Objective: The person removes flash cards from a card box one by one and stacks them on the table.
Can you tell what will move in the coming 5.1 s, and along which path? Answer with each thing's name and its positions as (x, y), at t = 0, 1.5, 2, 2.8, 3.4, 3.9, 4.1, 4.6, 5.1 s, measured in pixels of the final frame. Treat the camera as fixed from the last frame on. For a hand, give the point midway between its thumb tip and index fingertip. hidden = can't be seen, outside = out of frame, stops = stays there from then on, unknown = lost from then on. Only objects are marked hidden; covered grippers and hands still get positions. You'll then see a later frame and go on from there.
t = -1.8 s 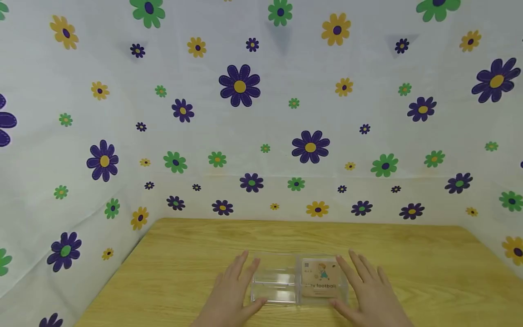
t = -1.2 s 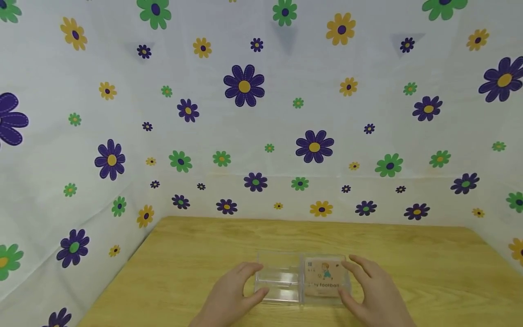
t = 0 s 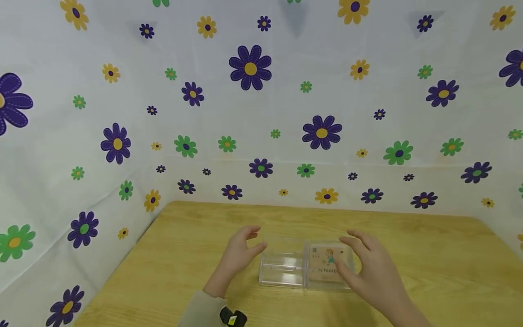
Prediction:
peach "play football" flash card: (328, 263) (328, 263) (328, 262) (331, 260) (331, 260) (333, 257) (333, 256) (337, 252) (349, 250)
right hand: (325, 245) (326, 246) (326, 246) (328, 242) (330, 240) (333, 238) (333, 237) (340, 234) (351, 230)

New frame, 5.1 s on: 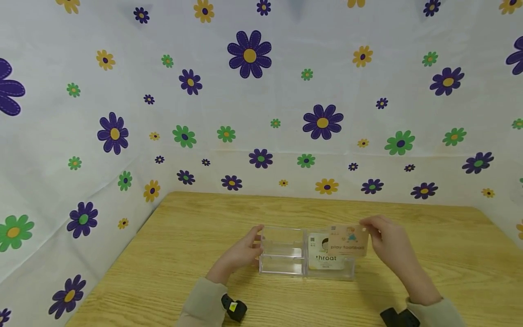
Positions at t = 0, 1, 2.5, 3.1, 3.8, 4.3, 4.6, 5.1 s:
peach "play football" flash card: (348, 241) (376, 244) (380, 265) (380, 269) stops
right hand: (351, 221) (375, 223) (378, 244) (379, 251) (381, 255) stops

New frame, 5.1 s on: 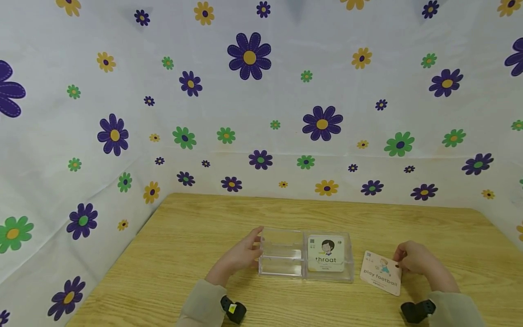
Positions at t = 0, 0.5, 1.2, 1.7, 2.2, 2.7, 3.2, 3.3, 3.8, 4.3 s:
right hand: (382, 257) (381, 256) (383, 253) (363, 239) (337, 233) (333, 238) (330, 237) (330, 237) (327, 239) (326, 242)

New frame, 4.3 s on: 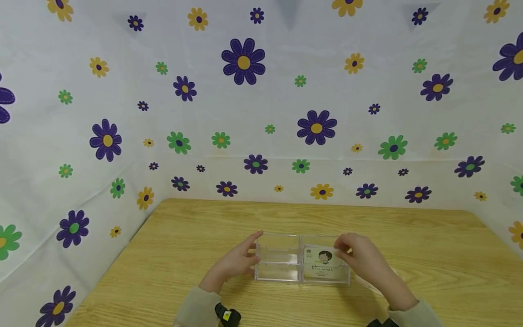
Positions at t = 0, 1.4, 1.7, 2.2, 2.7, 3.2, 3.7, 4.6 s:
pale yellow "throat" flash card: (324, 262) (331, 251) (332, 247) (342, 247) (366, 248) (376, 250) (378, 260) (378, 275)
right hand: (322, 246) (331, 234) (335, 232) (347, 230) (368, 232) (378, 234) (380, 244) (378, 257)

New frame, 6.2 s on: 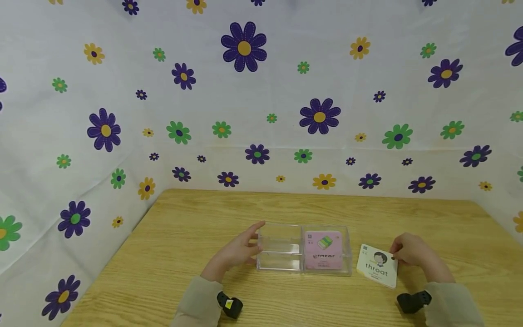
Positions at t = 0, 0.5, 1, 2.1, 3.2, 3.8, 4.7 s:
right hand: (377, 250) (376, 251) (376, 251) (378, 252) (372, 237) (334, 222) (325, 231)

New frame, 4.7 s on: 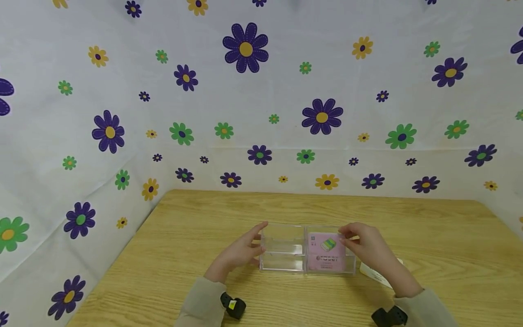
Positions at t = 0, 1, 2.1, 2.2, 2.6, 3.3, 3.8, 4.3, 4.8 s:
pink "eraser" flash card: (327, 252) (329, 249) (337, 239) (339, 237) (351, 237) (381, 244) (384, 248) (384, 260) (383, 265)
right hand: (328, 231) (329, 231) (341, 223) (343, 222) (353, 222) (380, 228) (385, 233) (384, 245) (380, 247)

